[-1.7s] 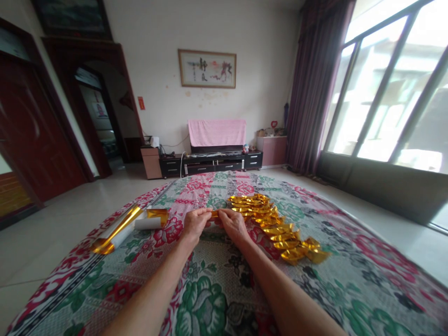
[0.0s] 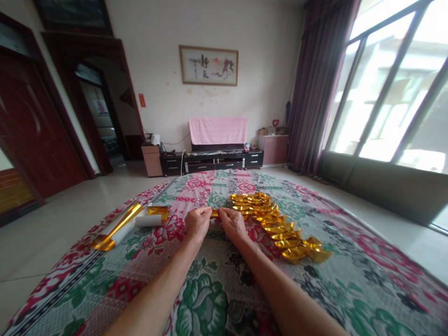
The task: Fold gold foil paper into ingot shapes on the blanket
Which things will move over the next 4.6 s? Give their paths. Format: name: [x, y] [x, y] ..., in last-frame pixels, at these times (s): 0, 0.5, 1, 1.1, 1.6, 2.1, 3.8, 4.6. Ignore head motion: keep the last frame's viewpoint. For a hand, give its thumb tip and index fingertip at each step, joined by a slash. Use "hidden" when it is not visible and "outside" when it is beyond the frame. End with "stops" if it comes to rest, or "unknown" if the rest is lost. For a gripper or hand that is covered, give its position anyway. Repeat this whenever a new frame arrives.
left hand: [210, 210]/[212, 208] [209, 210]/[211, 208] [209, 210]/[211, 208] [210, 210]/[212, 209] [210, 210]/[212, 209] [211, 211]/[213, 207] [208, 207]/[209, 198] [210, 211]/[215, 209]
right hand: [220, 210]/[215, 216] [220, 210]/[214, 216] [220, 209]/[214, 215] [221, 209]/[215, 214] [220, 209]/[215, 216] [221, 209]/[215, 214] [218, 213]/[215, 212] [219, 209]/[220, 202]

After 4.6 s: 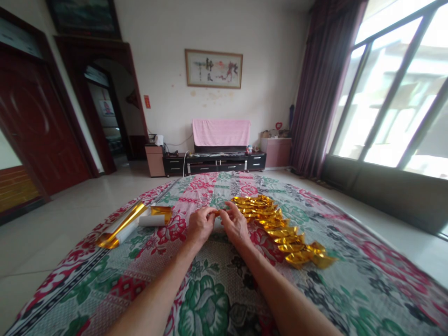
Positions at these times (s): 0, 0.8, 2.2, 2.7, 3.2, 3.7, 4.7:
right hand: [222, 211]/[224, 204] [224, 215]/[219, 211] [224, 213]/[218, 214] [224, 213]/[219, 218] [225, 213]/[219, 219] [225, 213]/[219, 214] [224, 213]/[219, 214]

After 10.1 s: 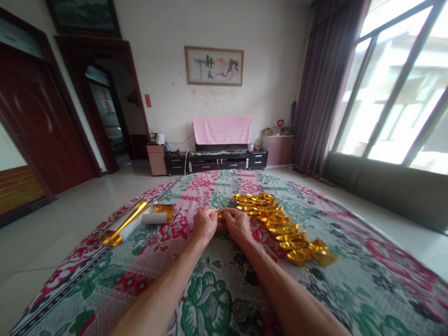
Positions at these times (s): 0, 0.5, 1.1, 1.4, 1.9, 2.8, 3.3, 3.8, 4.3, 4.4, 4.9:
folded gold foil ingot: [220, 216] [220, 215] [220, 216] [221, 216] [221, 216] [217, 214] [222, 215] [239, 217] [246, 214] [247, 214] [248, 211]
left hand: [214, 213]/[218, 210] [214, 214]/[219, 211] [216, 214]/[219, 210] [216, 213]/[219, 209] [217, 213]/[221, 210] [212, 210]/[214, 221] [216, 215]/[220, 214] [230, 216]/[234, 215] [241, 218]/[245, 220] [241, 218]/[245, 219] [244, 217]/[248, 216]
right hand: [227, 212]/[221, 214] [227, 212]/[221, 217] [227, 212]/[220, 212] [228, 212]/[222, 216] [228, 211]/[222, 216] [225, 216]/[220, 214] [227, 216]/[223, 217] [251, 197]/[242, 193] [260, 200]/[252, 196] stops

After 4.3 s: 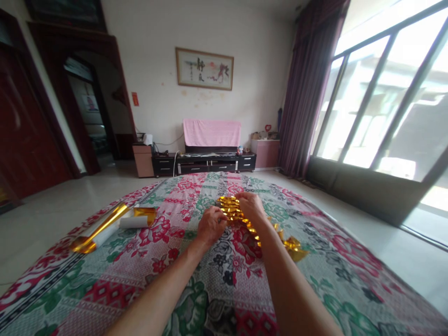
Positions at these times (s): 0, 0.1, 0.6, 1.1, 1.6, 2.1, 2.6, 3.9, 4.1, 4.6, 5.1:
white-backed gold foil sheet: hidden hidden hidden hidden hidden [145, 218] [149, 219] [161, 225] [172, 222] [189, 208] [182, 212]
left hand: [223, 220]/[227, 221] [224, 220]/[228, 221] [227, 219]/[230, 218] [220, 214]/[225, 210] [156, 207]/[163, 203] unknown
right hand: [242, 201]/[235, 198] [242, 202]/[235, 198] [242, 203]/[234, 200] [237, 201]/[229, 197] [195, 225]/[186, 225] [151, 233]/[144, 224] [143, 233]/[141, 236] [178, 230]/[175, 233] [189, 227]/[186, 228] [200, 219]/[199, 220] [196, 227]/[188, 227]

